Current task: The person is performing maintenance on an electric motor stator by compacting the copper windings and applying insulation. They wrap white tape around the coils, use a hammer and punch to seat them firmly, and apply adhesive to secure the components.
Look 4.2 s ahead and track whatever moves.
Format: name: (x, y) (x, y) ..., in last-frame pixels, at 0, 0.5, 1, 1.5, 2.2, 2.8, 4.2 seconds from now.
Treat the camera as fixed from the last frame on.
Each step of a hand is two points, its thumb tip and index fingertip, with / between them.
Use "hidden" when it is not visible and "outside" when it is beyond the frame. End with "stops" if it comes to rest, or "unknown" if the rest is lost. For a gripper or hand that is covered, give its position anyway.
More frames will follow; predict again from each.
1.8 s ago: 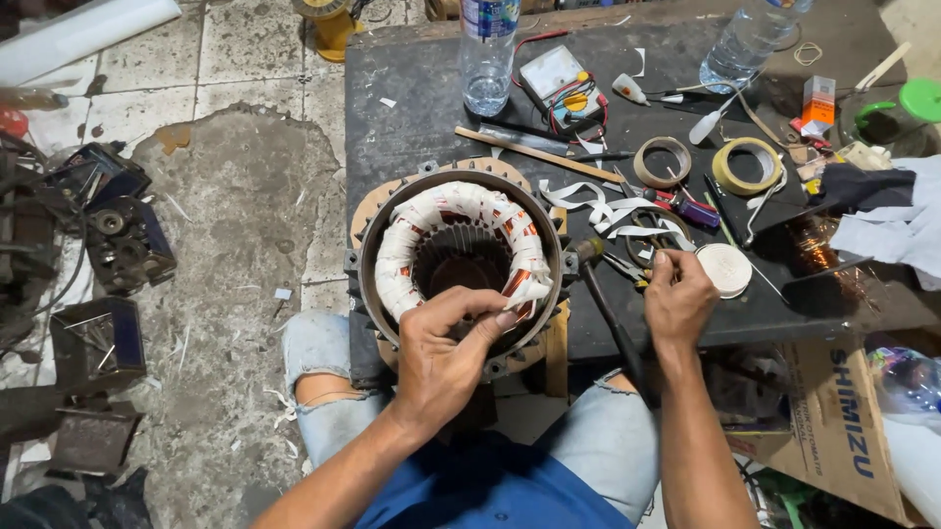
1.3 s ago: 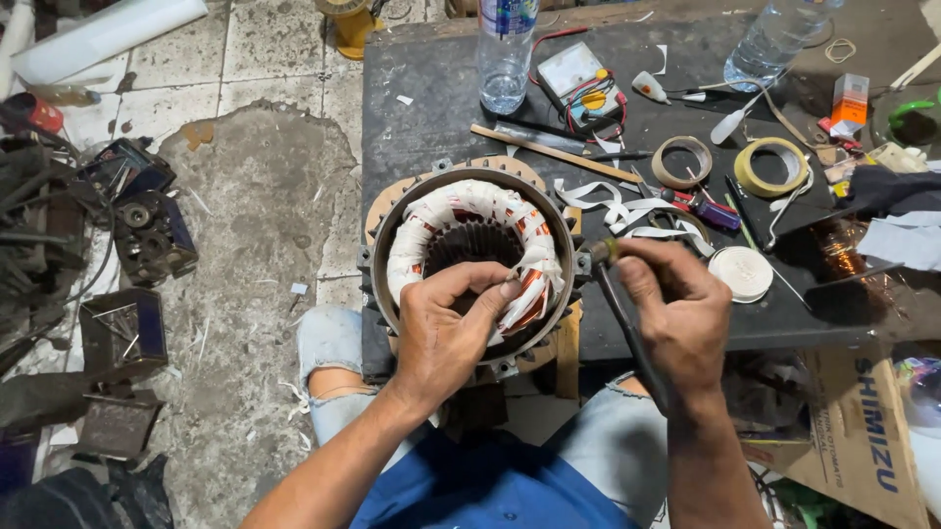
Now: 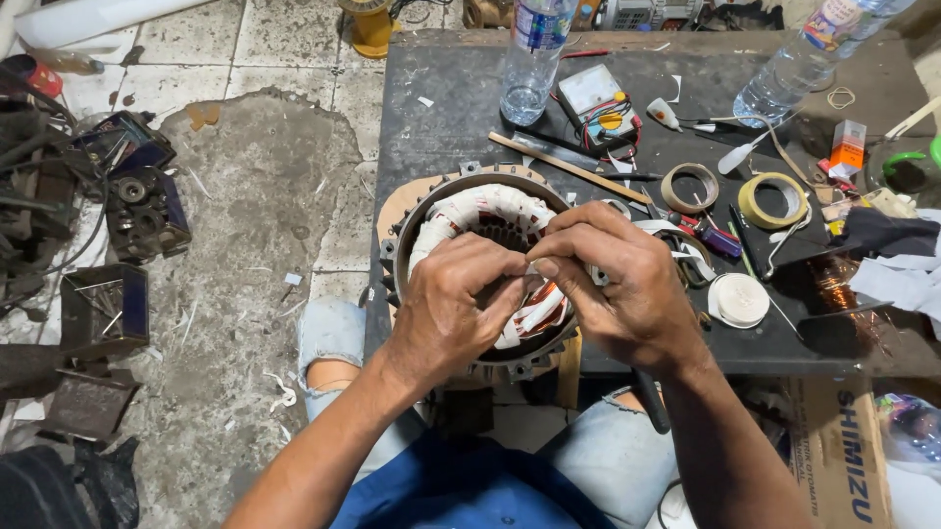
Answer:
electric motor stator with taped copper windings: (487, 269) (487, 269) (487, 269) (487, 269) (489, 258) (478, 254) (445, 292)
long white cloth tape strip: (657, 228) (657, 228) (657, 228) (657, 228) (657, 228) (657, 228) (601, 192)
short white binding tape end: (532, 273) (526, 278) (538, 329) (538, 335) (558, 335) (565, 358) hidden
left hand: (534, 287)/(537, 274) (519, 295)/(519, 295) (518, 332)/(514, 312) (510, 333)/(518, 312) (544, 346)/(557, 320) (538, 345)/(549, 326) (522, 409)/(528, 388)
right hand: (540, 257)/(528, 264) (537, 253)/(524, 261) (575, 368)/(569, 374) (582, 377)/(577, 380) (589, 361)/(589, 366) (621, 338)/(602, 325) (610, 212)/(615, 214)

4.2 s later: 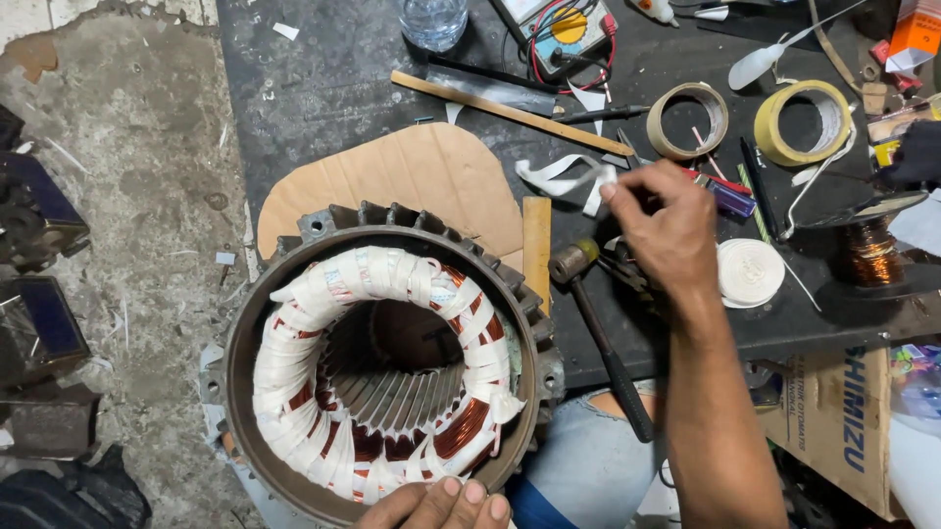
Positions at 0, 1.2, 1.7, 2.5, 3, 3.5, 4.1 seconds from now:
electric motor stator with taped copper windings: (379, 367) hidden hidden (403, 379) (389, 425) (405, 426) (405, 426)
long white cloth tape strip: (591, 179) (511, 206) (521, 200) (784, 455) (579, 509) (599, 464) (608, 520)
right hand: (607, 192)/(616, 191) (608, 243)/(608, 248) (652, 217)/(655, 205) outside outside outside/(580, 516) outside

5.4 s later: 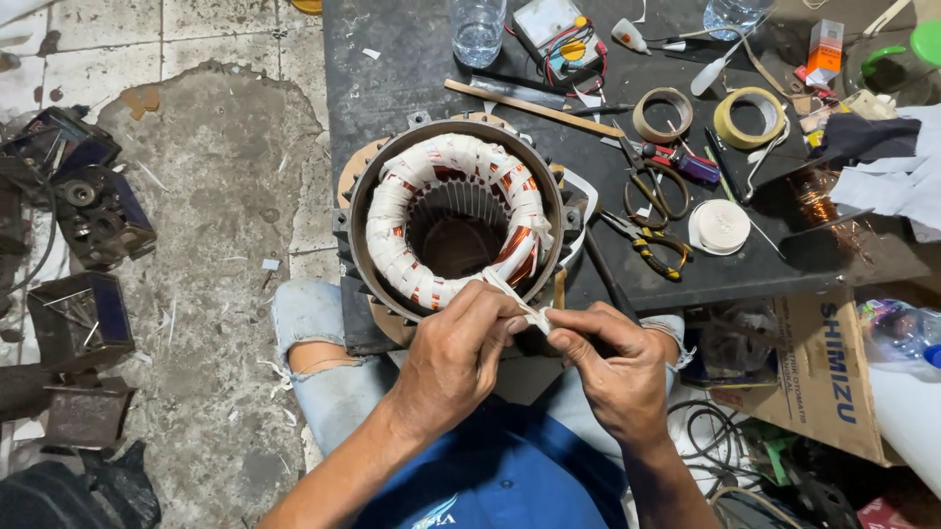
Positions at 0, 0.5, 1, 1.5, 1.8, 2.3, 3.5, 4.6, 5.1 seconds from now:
long white cloth tape strip: (579, 235) (572, 241) (563, 248) (553, 286) (554, 288) (550, 298) (543, 326) (544, 310) (542, 312)
short white binding tape end: (513, 297) (516, 299) (512, 305) (512, 304) (502, 294) (501, 294) (493, 318) (504, 301) (501, 302)
left hand: (515, 323)/(517, 323) (529, 359)/(524, 341) (542, 360)/(534, 339) (519, 346)/(519, 345) (529, 341)/(531, 324) (513, 347)/(522, 341) (520, 334)/(532, 338) (533, 347)/(518, 354) (529, 346)/(521, 349)
right hand: (545, 338)/(544, 317) (554, 337)/(545, 330) (548, 345)/(539, 342) (553, 347)/(551, 337) (552, 349)/(556, 339) (555, 348)/(549, 339) (531, 350)/(532, 338) (556, 355)/(551, 372) (555, 348)/(559, 347)

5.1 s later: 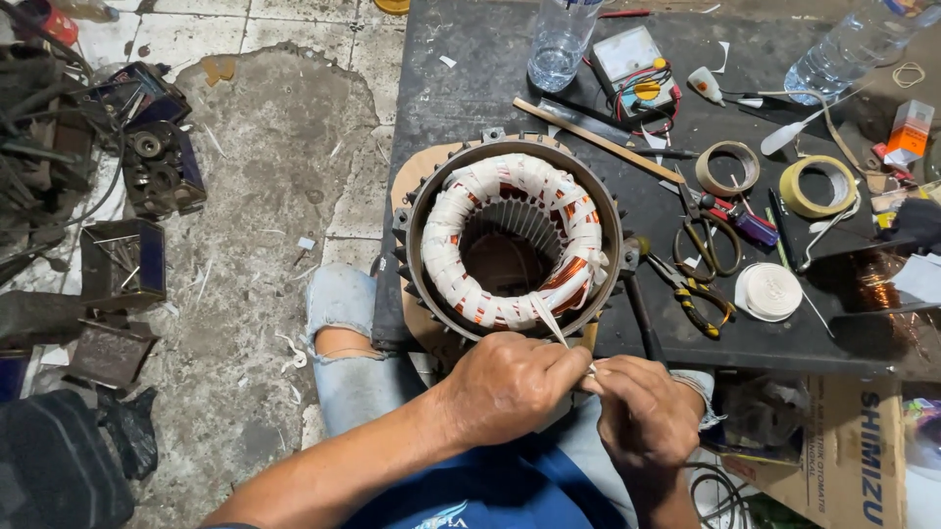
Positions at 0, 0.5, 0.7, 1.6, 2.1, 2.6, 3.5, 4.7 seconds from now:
long white cloth tape strip: (590, 338) (595, 337) (594, 330) (594, 323) (598, 323) (592, 322) (593, 322) (560, 353)
left hand: (575, 369)/(567, 371) (576, 366)/(574, 365) (571, 359)/(578, 346) (561, 360)/(576, 350) (558, 346)/(578, 350) (554, 365)/(558, 365) (567, 377)/(559, 376) (546, 391)/(539, 387)
right hand: (594, 376)/(601, 375) (604, 366)/(610, 356) (592, 364)/(591, 356) (588, 370)/(580, 365) (587, 362)/(583, 362) (589, 371)/(574, 371) (580, 375)/(569, 379) (572, 325)/(579, 329)

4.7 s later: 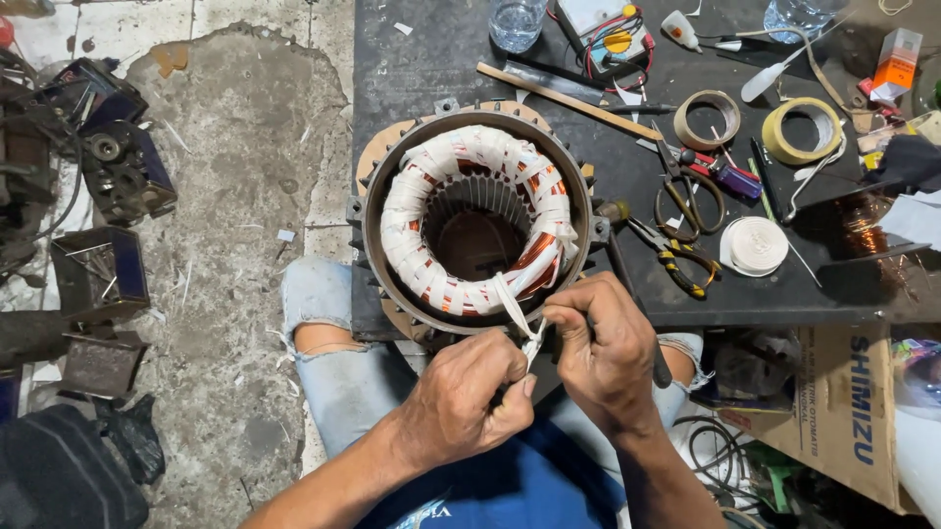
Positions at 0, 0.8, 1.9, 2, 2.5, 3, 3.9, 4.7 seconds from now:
long white cloth tape strip: (537, 338) (537, 334) (539, 342) (538, 339) (541, 331) (535, 348) (540, 339) (510, 338)
short white binding tape end: (513, 306) (505, 309) (502, 299) (500, 298) (507, 299) (532, 342) (522, 357) (519, 313)
left hand: (523, 379)/(514, 378) (525, 390)/(515, 388) (519, 365)/(523, 341) (517, 363)/(520, 343) (509, 347)/(517, 334) (519, 337)/(527, 340) (516, 324)/(525, 327) (490, 299)/(506, 290)
right hand: (549, 306)/(556, 310) (536, 362)/(526, 354) (603, 357)/(602, 346) (612, 373)/(596, 344) (552, 363)/(553, 356) (554, 364)/(556, 364) (531, 380)/(534, 373) (555, 366)/(567, 358)

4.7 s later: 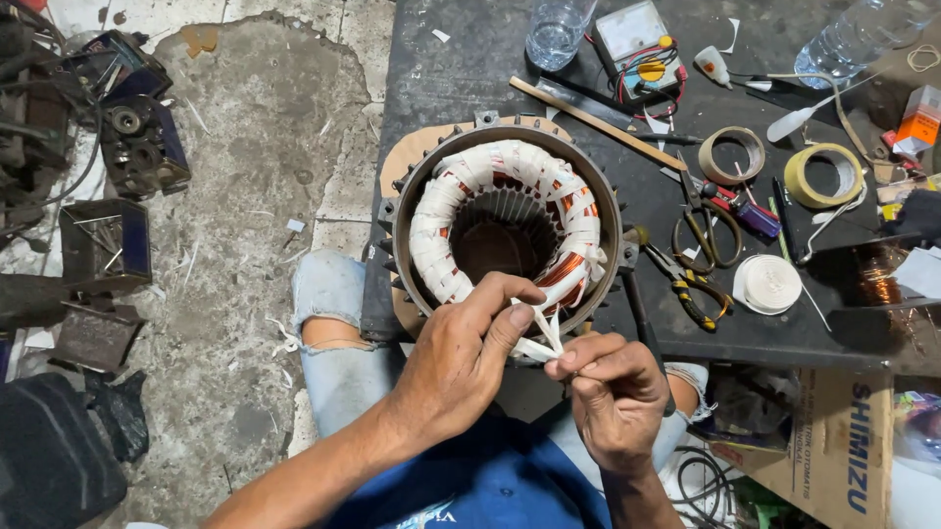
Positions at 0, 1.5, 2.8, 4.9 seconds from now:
electric motor stator with taped copper windings: (506, 232) (506, 232) (506, 232) (472, 272)
long white cloth tape strip: (538, 350) (557, 335) (568, 350) (526, 396)
short white binding tape end: (548, 326) hidden (525, 332) (490, 378)
small translucent glue bottle with long nozzle: (790, 123) (790, 123) (790, 123) (808, 137)
left hand: (525, 310)/(539, 302) (540, 337)/(541, 346) (519, 409)/(527, 386) (508, 426)/(509, 422)
right hand: (578, 382)/(590, 375) (545, 391)/(553, 393) (540, 406)/(550, 392) (784, 143)/(789, 149)

